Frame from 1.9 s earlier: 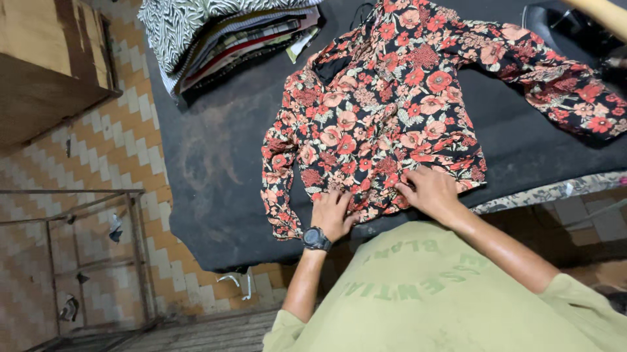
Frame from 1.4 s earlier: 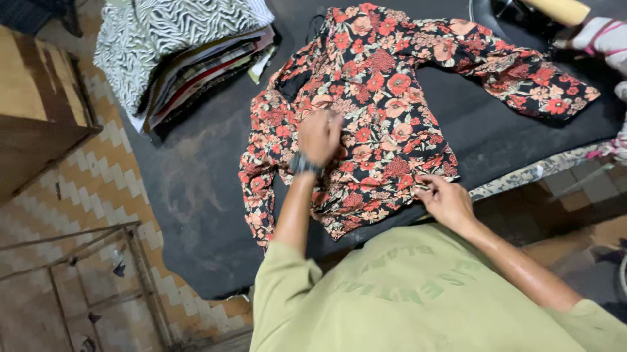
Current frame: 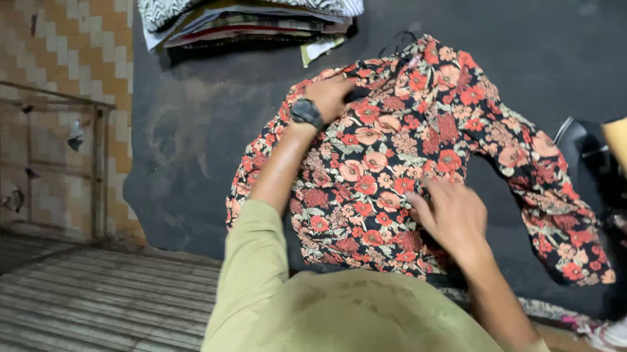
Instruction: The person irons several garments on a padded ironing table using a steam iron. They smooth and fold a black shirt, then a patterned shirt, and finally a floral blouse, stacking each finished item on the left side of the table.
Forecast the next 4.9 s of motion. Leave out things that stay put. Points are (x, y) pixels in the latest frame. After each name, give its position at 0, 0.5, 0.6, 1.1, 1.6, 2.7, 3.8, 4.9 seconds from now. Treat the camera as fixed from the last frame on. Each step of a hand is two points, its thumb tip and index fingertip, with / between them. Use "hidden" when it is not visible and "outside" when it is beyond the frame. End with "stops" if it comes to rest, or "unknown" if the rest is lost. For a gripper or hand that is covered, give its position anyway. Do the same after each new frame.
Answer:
red and black floral blouse: (382, 166) (375, 169) (375, 166) (378, 165) (380, 165) (387, 166) (372, 184) (368, 176)
left hand: (346, 97)/(353, 85) (324, 54)/(314, 51) (323, 53)/(319, 49) (315, 61)/(305, 66) (276, 114)/(255, 100) (322, 239)/(318, 230) (398, 265)/(395, 262) (410, 244)/(407, 232)
right hand: (413, 198)/(426, 184) (400, 135)/(419, 107) (400, 134)/(420, 107) (440, 106)/(451, 102) (455, 177)/(467, 168) (464, 239)/(475, 237) (436, 250)/(440, 244) (509, 206)/(519, 208)

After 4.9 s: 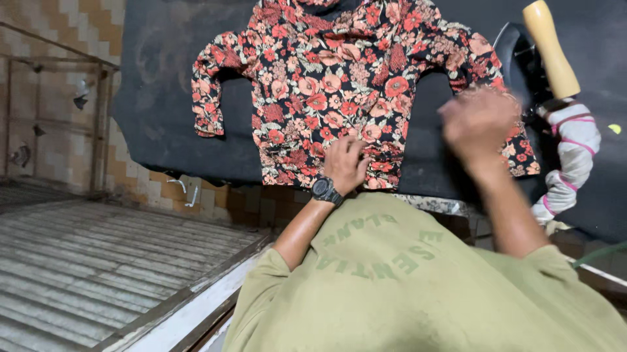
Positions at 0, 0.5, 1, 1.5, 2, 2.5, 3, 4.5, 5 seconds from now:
red and black floral blouse: (331, 93) (336, 91) (339, 95) (331, 89) (344, 95) (353, 112) (353, 101) (334, 93) (343, 101)
steam iron with wooden handle: (534, 61) (557, 73) (427, 188) (403, 144) (404, 123) (382, 86) (417, 0) outside (396, 74)
left hand: (366, 158)/(363, 145) (388, 151)/(380, 144) (399, 147)/(394, 142) (359, 192)/(366, 173) (369, 41)/(366, 36) (366, 18)/(364, 0) (345, 14)/(346, 10) outside (321, 22)/(323, 17)
right hand: (450, 110)/(459, 112) (573, 72)/(598, 72) (444, 196)/(458, 192) (406, 149)/(432, 141) (418, 124)/(436, 120) (390, 87)/(390, 75) (408, 21)/outside outside (396, 80)/(405, 50)

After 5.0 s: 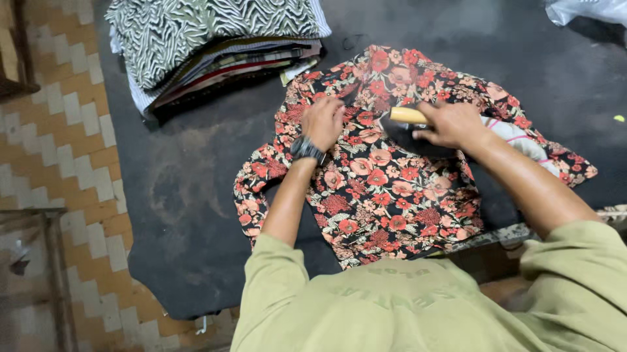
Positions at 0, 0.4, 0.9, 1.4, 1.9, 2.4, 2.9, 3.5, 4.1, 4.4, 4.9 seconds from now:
red and black floral blouse: (384, 168) (379, 162) (379, 161) (376, 159) (379, 160) (370, 163) (373, 162) (370, 166) (374, 167) (369, 161) (379, 162)
steam iron with wooden handle: (421, 131) (476, 118) (476, 118) (476, 118) (456, 103) (361, 99) (358, 99) (302, 103) (371, 132) (390, 71) (330, 163)
left hand: (342, 110)/(340, 106) (300, 105)/(305, 95) (293, 99)/(287, 91) (294, 93)/(292, 88) (299, 81)/(298, 80) (290, 70)/(288, 66) (274, 123)/(267, 130) (260, 121)/(260, 128) (247, 170)/(251, 176) (279, 180)/(263, 183) (264, 163)/(242, 157)
right hand: (424, 136)/(423, 111) (418, 88)/(413, 71) (406, 93)/(405, 91) (386, 114)/(383, 97) (465, 108)/(474, 83) (367, 99)/(367, 86) (365, 94)/(369, 81) (309, 100)/(306, 84) (378, 124)/(367, 116) (399, 62)/(400, 45) (336, 152)/(322, 146)

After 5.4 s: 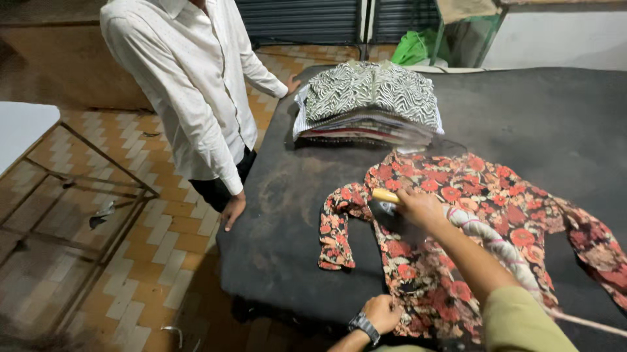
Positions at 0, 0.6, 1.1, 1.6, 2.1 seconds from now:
steam iron with wooden handle: (400, 213) (395, 210) (442, 232) (476, 243) (465, 298)
left hand: (404, 306)/(398, 304) (395, 338)/(392, 317) (393, 331)/(389, 327) (394, 330)/(390, 323) (385, 341)/(383, 336)
right hand: (395, 208)/(401, 197) (391, 205)/(394, 191) (445, 228)/(436, 213) (482, 234)/(467, 211) (481, 299)/(472, 293)

